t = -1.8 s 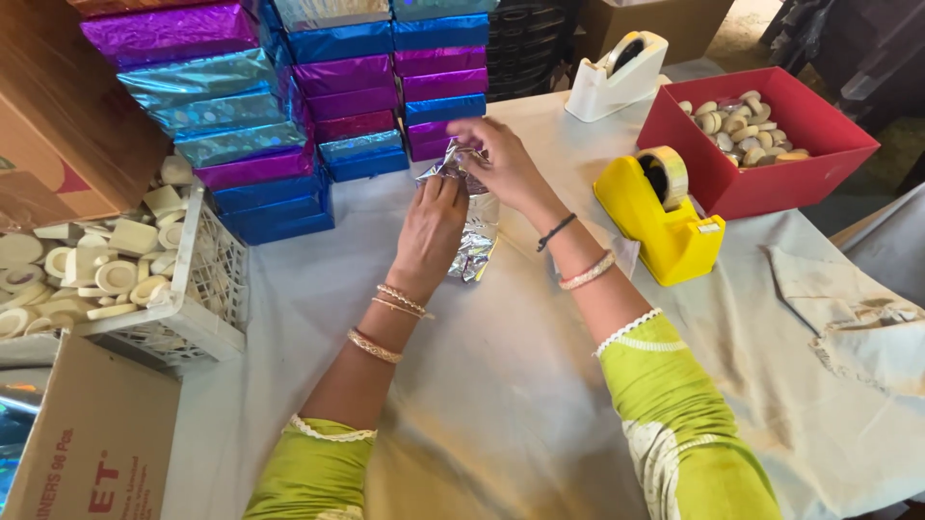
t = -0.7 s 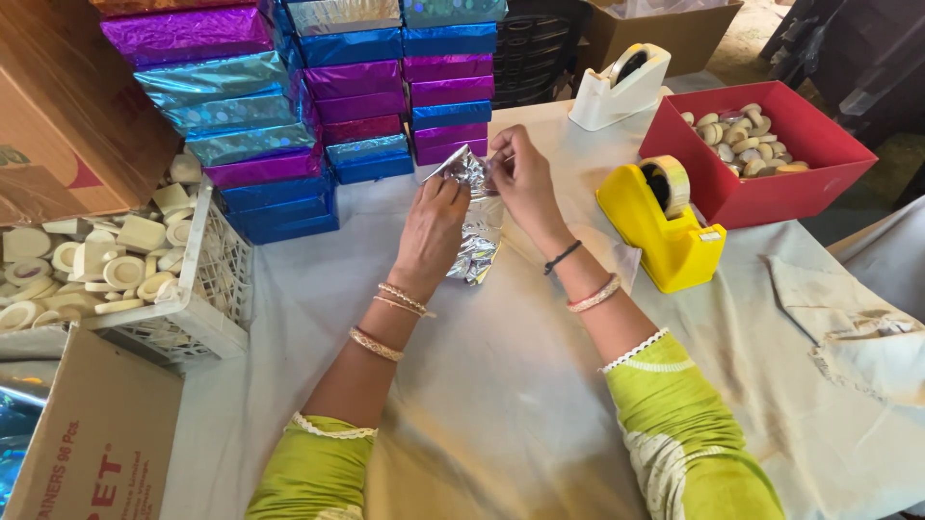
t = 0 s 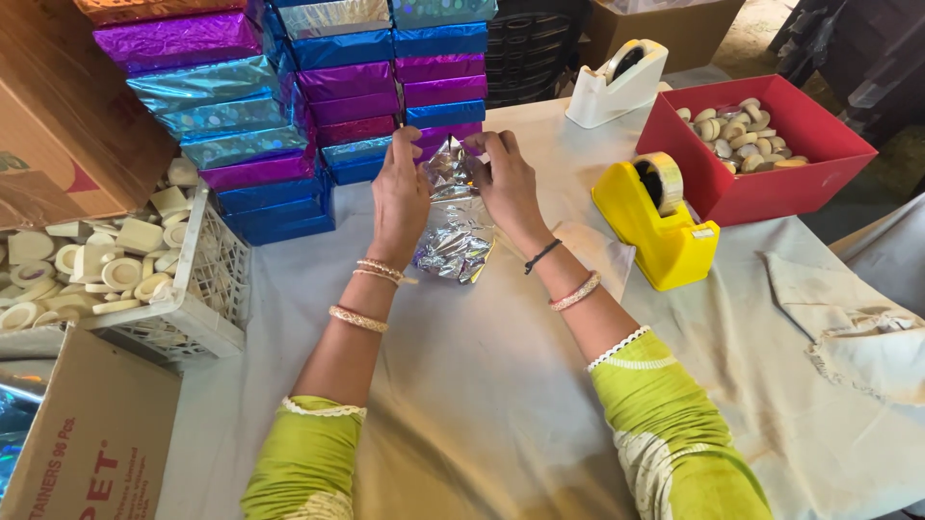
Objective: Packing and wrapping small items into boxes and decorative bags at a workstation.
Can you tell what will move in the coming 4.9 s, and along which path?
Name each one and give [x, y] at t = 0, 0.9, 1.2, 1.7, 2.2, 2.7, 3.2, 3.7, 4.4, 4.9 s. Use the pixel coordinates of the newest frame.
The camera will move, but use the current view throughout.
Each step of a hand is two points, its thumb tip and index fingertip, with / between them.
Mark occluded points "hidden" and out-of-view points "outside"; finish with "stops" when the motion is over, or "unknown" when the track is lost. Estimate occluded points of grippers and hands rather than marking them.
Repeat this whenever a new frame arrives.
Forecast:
left hand: [416, 166]/[413, 130] [439, 163]/[432, 153] [428, 168]/[433, 153] [436, 170]/[437, 162] [442, 175]/[438, 165] [433, 182]/[438, 174] [438, 202]/[440, 194] [422, 184]/[425, 172] [442, 220]/[456, 185] [438, 208]/[450, 186]
right hand: [474, 164]/[473, 144] [466, 158]/[464, 145] [469, 161]/[465, 151] [455, 168]/[461, 148] [465, 167]/[464, 159] [466, 183]/[466, 176] [468, 208]/[469, 187] [474, 202]/[474, 193] [472, 201]/[476, 188] [479, 189]/[494, 174]

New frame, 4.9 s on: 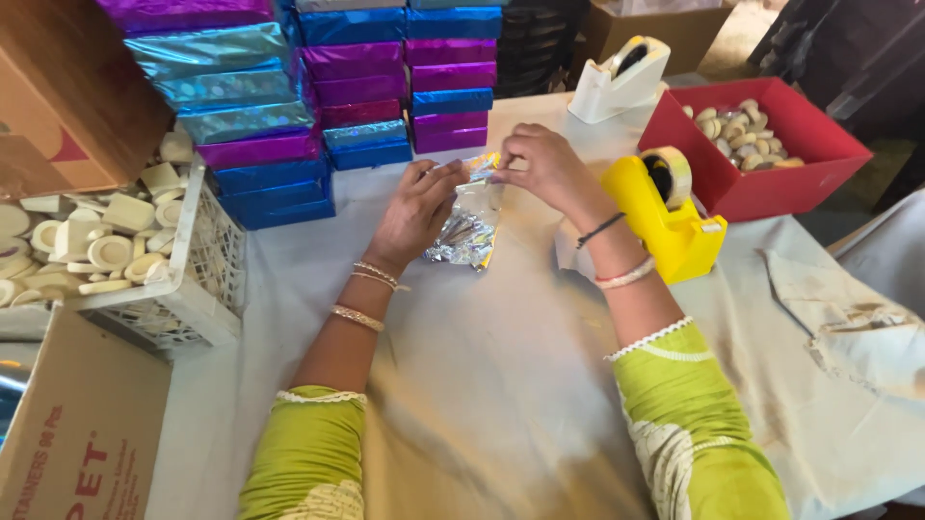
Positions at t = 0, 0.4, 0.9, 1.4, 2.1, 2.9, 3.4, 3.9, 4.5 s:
strip of clear tape: hidden hidden hidden [701, 198] [708, 195] [716, 213] [712, 221] [717, 225] [721, 239]
right hand: [493, 181]/[509, 166] [645, 160]/[649, 154] [718, 206]/[726, 207] [710, 202]/[713, 211] [729, 202]/[736, 205] [737, 221]/[745, 222] [730, 230]/[734, 233] [731, 236]/[729, 242] [725, 237]/[725, 244]

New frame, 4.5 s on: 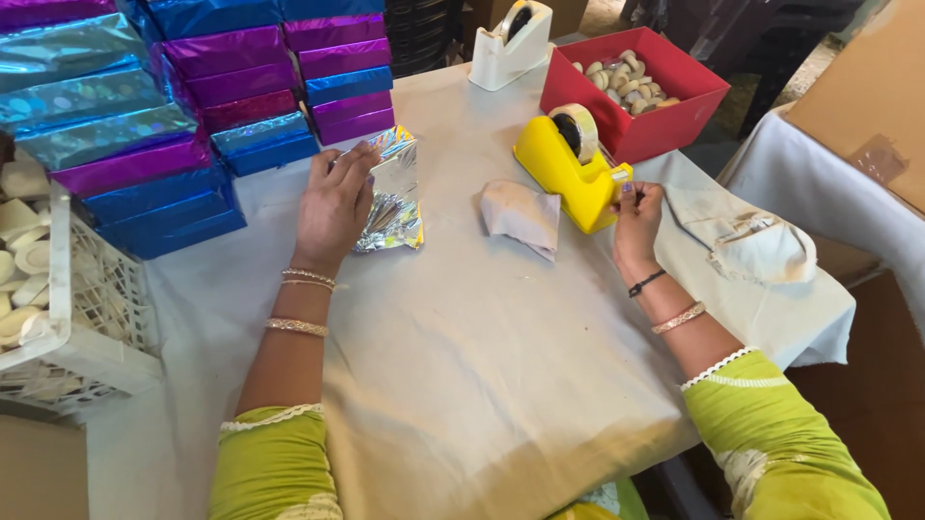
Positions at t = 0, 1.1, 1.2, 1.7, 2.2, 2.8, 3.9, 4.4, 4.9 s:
silver foil-wrapped box: [387, 191] [386, 201] [387, 201] [387, 201] [390, 197] [386, 195] [368, 157] [367, 180] [367, 186]
strip of clear tape: [624, 185] [378, 150] [377, 150] hidden hidden hidden hidden hidden hidden
left hand: [368, 185]/[377, 155] [371, 184]/[370, 165] [371, 185]/[370, 163] [372, 184]/[371, 165] [372, 184]/[372, 164] [379, 191]/[374, 159] [336, 171]/[291, 152] [338, 161]/[320, 136] [339, 159]/[328, 148]
right hand: [627, 182]/[628, 189] [379, 144]/[387, 136] [381, 145]/[387, 137] [376, 154]/[376, 134] [387, 156]/[408, 128] [412, 142]/[419, 139] [397, 140]/[392, 112] [391, 167]/[380, 144] [372, 173]/[371, 143]

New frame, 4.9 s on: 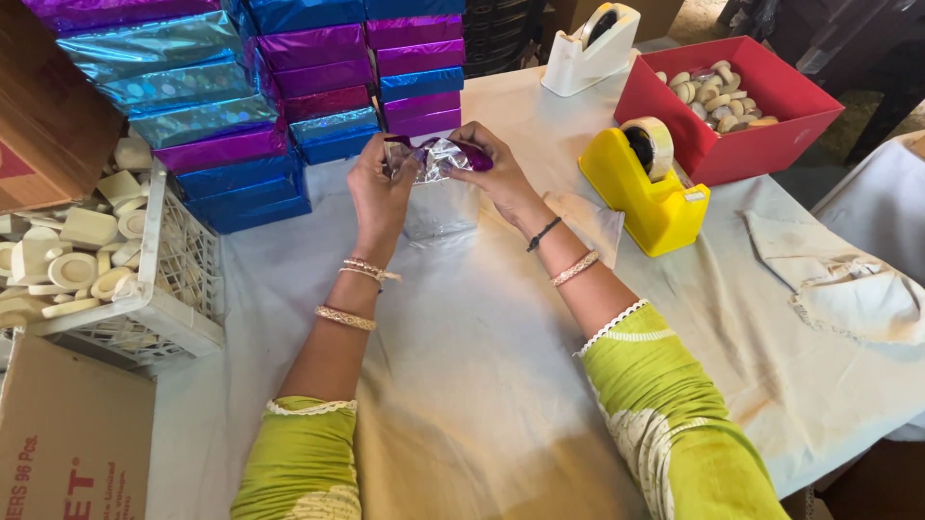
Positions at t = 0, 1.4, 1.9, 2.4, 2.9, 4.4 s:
left hand: [414, 159]/[405, 147] [423, 157]/[387, 121] [413, 155]/[390, 124] [390, 142]/[361, 136] [400, 158]/[386, 160] [403, 179]/[434, 164]
right hand: [444, 175]/[446, 144] [487, 92]/[501, 80] [430, 183]/[431, 166] [431, 185]/[421, 158] [427, 177]/[421, 158] [435, 166]/[421, 137]

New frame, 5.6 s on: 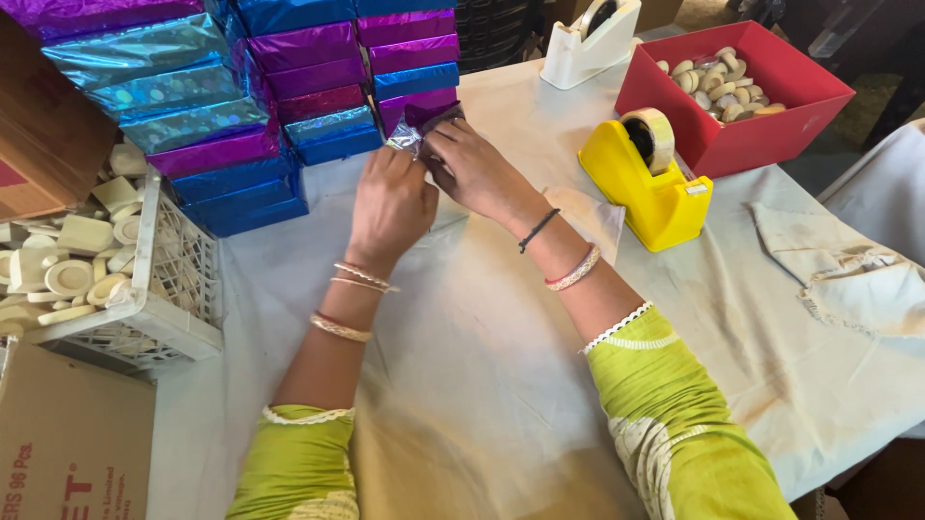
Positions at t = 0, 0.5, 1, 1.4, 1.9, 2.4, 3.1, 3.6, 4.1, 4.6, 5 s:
left hand: [424, 183]/[420, 183] [438, 195]/[426, 171] [439, 195]/[428, 164] [434, 193]/[428, 175] [436, 200]/[431, 159] [435, 199]/[427, 161] [430, 189]/[419, 138] [405, 178]/[417, 145] [417, 181]/[416, 164] [421, 184]/[420, 172] [423, 179]/[427, 159]
right hand: [434, 172]/[429, 154] [431, 110]/[420, 100] [418, 101]/[414, 102] [465, 134]/[479, 102] [453, 140]/[463, 120] [444, 140]/[453, 122] [437, 147]/[442, 129] [435, 155]/[429, 132] [467, 132]/[458, 118] [429, 130]/[433, 113] [424, 143]/[442, 108]

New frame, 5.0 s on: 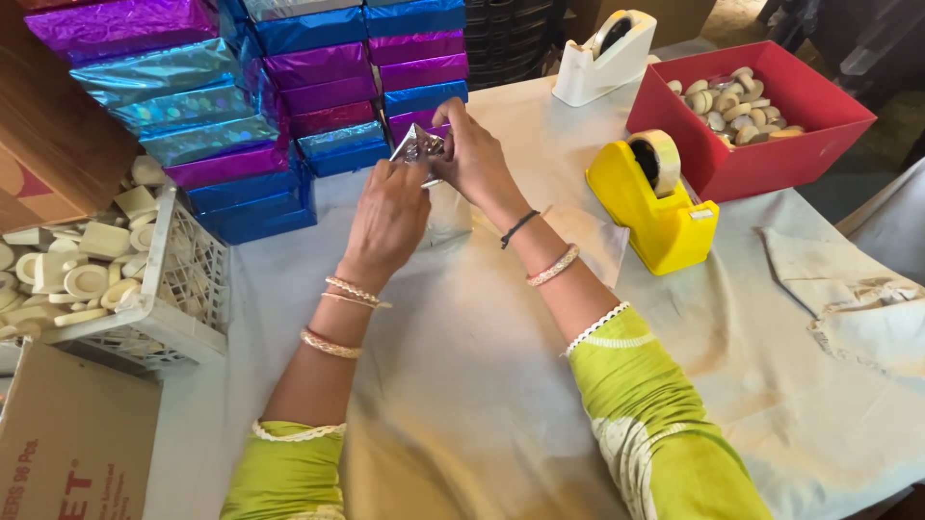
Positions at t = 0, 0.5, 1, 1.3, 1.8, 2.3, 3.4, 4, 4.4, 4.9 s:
left hand: [421, 195]/[425, 175] [390, 156]/[382, 112] [390, 152]/[377, 127] [388, 148]/[380, 130] [389, 149]/[383, 137] [388, 148]/[384, 138] [405, 156]/[393, 145] [400, 162]/[396, 153] [401, 172]/[405, 163] [401, 184]/[401, 181]
right hand: [426, 158]/[443, 125] [428, 141]/[435, 120] [420, 157]/[419, 126] [421, 153]/[415, 128] [413, 151]/[415, 127] [411, 149]/[421, 133] [419, 153]/[416, 140] [425, 156]/[423, 147] [425, 160]/[428, 159] [438, 177]/[440, 167]

